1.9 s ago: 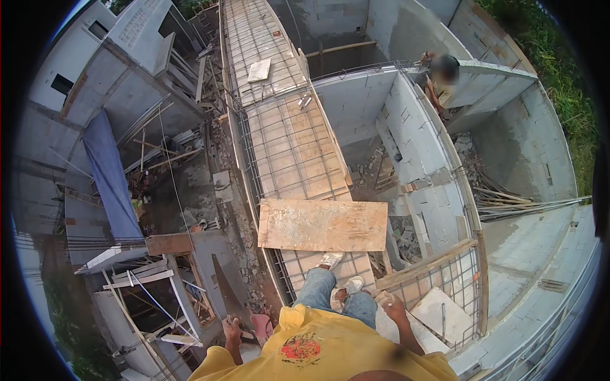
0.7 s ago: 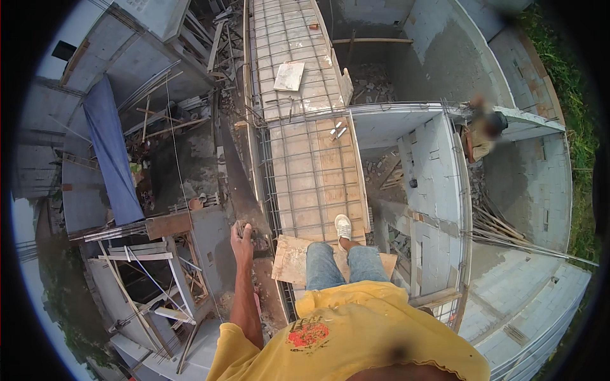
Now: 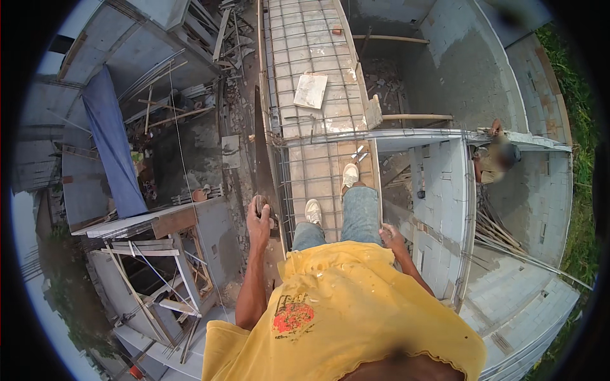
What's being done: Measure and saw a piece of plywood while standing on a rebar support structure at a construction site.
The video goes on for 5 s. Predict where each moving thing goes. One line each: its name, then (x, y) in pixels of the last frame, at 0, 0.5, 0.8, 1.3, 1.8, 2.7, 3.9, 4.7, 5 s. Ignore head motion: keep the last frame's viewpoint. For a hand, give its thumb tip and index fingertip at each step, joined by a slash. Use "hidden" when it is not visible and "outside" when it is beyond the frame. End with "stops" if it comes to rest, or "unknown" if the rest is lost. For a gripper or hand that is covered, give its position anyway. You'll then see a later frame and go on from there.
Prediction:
hand saw: (260, 164) (297, 103) (288, 97) (287, 87) (305, 97) (304, 94) (299, 86) stops
thin metal tie wire: hidden hidden hidden hidden (333, 82) (332, 67) (295, 91) (267, 106) (270, 97)
left hand: (267, 207)/(259, 199) (301, 132)/(292, 128) (293, 120)/(283, 110) (296, 113)/(289, 103) (313, 117)/(309, 108) (311, 116)/(309, 110) (282, 76)/(289, 75) (236, 103)/(237, 101) (224, 113)/(223, 111)
right hand: (380, 231)/(384, 225) (387, 195)/(390, 186) (371, 165)/(374, 161) (348, 115)/(348, 111) (339, 84)/(339, 78) (334, 63)/(338, 61) (302, 98)/(296, 91) (303, 107)/(292, 106) (314, 74)/(310, 73)

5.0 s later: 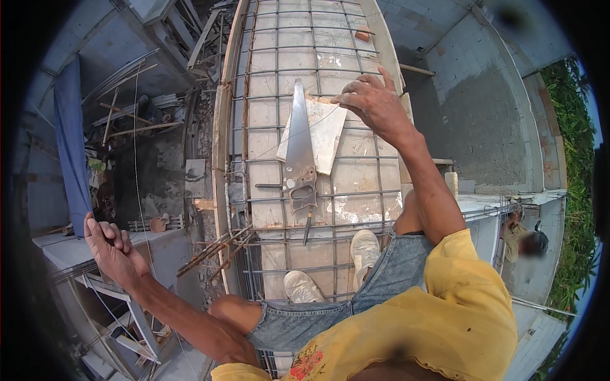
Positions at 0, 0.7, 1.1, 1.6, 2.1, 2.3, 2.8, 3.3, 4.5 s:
thin metal tie wire: (214, 164) (289, 172) (284, 177) (275, 178) (259, 80) (261, 97) (243, 149) (223, 198) (189, 182)
left hand: (88, 219)/(91, 206) (284, 193)/(295, 193) (273, 201)/(274, 199) (254, 207)/(255, 198) (122, 202)/(119, 178) (145, 185)/(148, 171) (208, 173)/(235, 156) (164, 182)/(180, 157) (158, 186)/(185, 174)
right hand: (346, 104)/(335, 97) (309, 157)/(303, 155) (301, 166)/(293, 159) (295, 166)/(293, 160) (302, 125)/(292, 126) (288, 136)/(276, 140) (262, 201)/(255, 211) (265, 214)/(259, 225) (273, 207)/(257, 192)

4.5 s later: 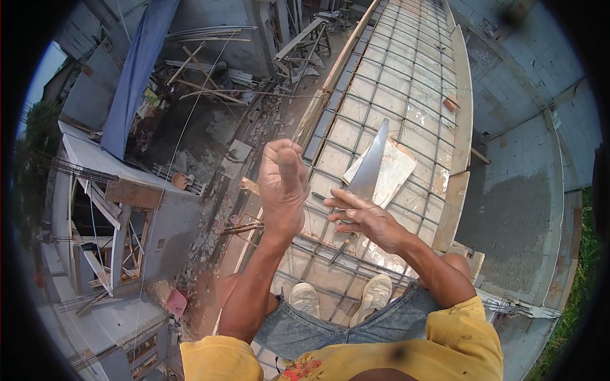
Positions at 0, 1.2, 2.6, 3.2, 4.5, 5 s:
thin metal tie wire: (300, 157) (398, 157) (338, 177) (354, 173) (373, 199) (364, 185)
left hand: (282, 143)/(302, 148) (359, 195)/(361, 188) (305, 154)/(317, 156) (342, 168)/(353, 173) (362, 205)/(374, 212) (336, 183)/(351, 172)
right hand: (347, 217)/(331, 198) (435, 155)/(429, 145) (364, 193)/(355, 182) (367, 182)/(361, 176) (383, 193)/(376, 169) (392, 188)/(374, 189)

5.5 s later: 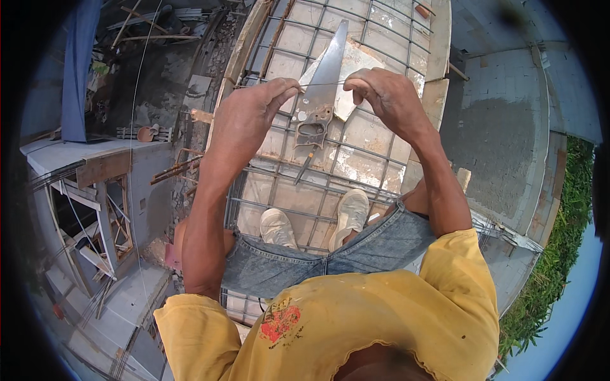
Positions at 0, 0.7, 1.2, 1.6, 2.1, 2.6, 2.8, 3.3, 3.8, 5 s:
thin metal tie wire: (322, 84) (322, 91) (325, 89) (324, 92) (314, 91) (321, 80) (323, 90) (332, 91) (328, 89) (349, 74)
left hand: (286, 94)/(290, 82) (301, 107)/(299, 121) (278, 94)/(282, 81) (302, 101)/(298, 107) (278, 88)/(292, 76) (286, 89)/(288, 78) (275, 84)/(283, 70) (305, 104)/(303, 109) (294, 95)/(295, 83) (328, 102)/(343, 121)
right hand: (344, 91)/(344, 89) (349, 103)/(337, 76) (354, 82)/(342, 64) (339, 103)/(336, 77) (342, 87)/(330, 109) (345, 92)/(353, 97) (355, 85)/(346, 107) (351, 98)/(356, 74) (352, 91)/(347, 81) (365, 72)/(335, 66)

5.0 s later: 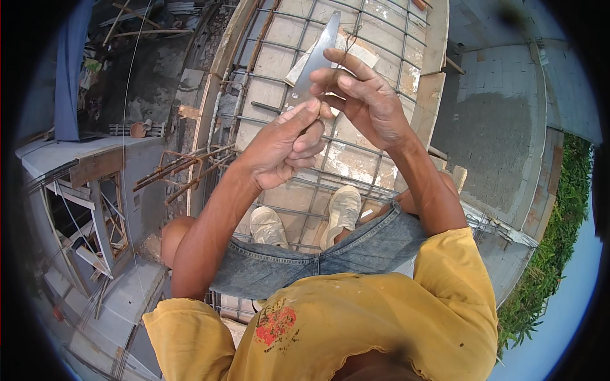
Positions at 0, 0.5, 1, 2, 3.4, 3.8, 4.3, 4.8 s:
thin metal tie wire: (336, 69) (353, 87) (331, 80) (345, 68) (348, 45) (309, 67) (159, 93) (161, 99)
left hand: (314, 99)/(330, 119) (327, 120)/(331, 130) (280, 101)/(282, 109) (316, 105)/(324, 119) (331, 132)/(310, 107) (294, 38)/(306, 36) (142, 84)/(171, 61) (150, 102)/(165, 79)
right hand: (354, 66)/(321, 60) (372, 54)/(364, 52) (360, 83)/(360, 65) (353, 58)/(331, 57) (371, 68)/(367, 56) (321, 92)/(317, 91) (307, 103)/(310, 93) (309, 128)/(324, 125)

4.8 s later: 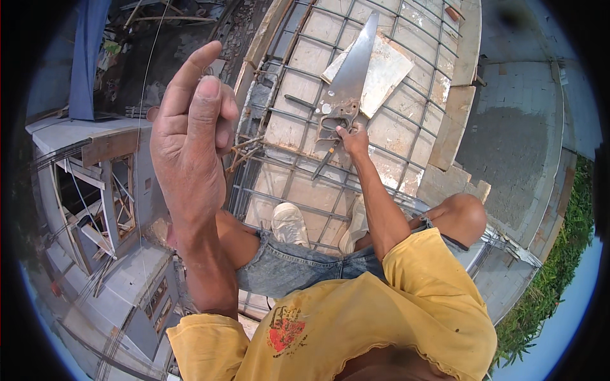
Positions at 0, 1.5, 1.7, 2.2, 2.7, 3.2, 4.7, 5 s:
hand saw: (349, 79) (364, 51) (364, 51) (364, 51) (364, 51) (364, 51) (371, 73) (377, 73)
thin metal tie wire: (213, 76) (328, 110) (350, 109) (347, 117) (343, 113) (311, 86) (407, 130) (393, 136)
left hand: (202, 78)/(219, 55) (323, 112)/(328, 115) (338, 122)/(339, 124) (333, 123)/(347, 141) (335, 116)/(348, 135) (310, 98)/(326, 105) (386, 136)/(392, 110) (388, 136)/(375, 100)
right hand: (340, 128)/(354, 125) (336, 112)/(323, 98) (360, 104)/(354, 99) (363, 103)/(331, 106) (351, 92)/(324, 106) (338, 79)/(317, 67) (410, 130)/(406, 129) (398, 124)/(389, 123)

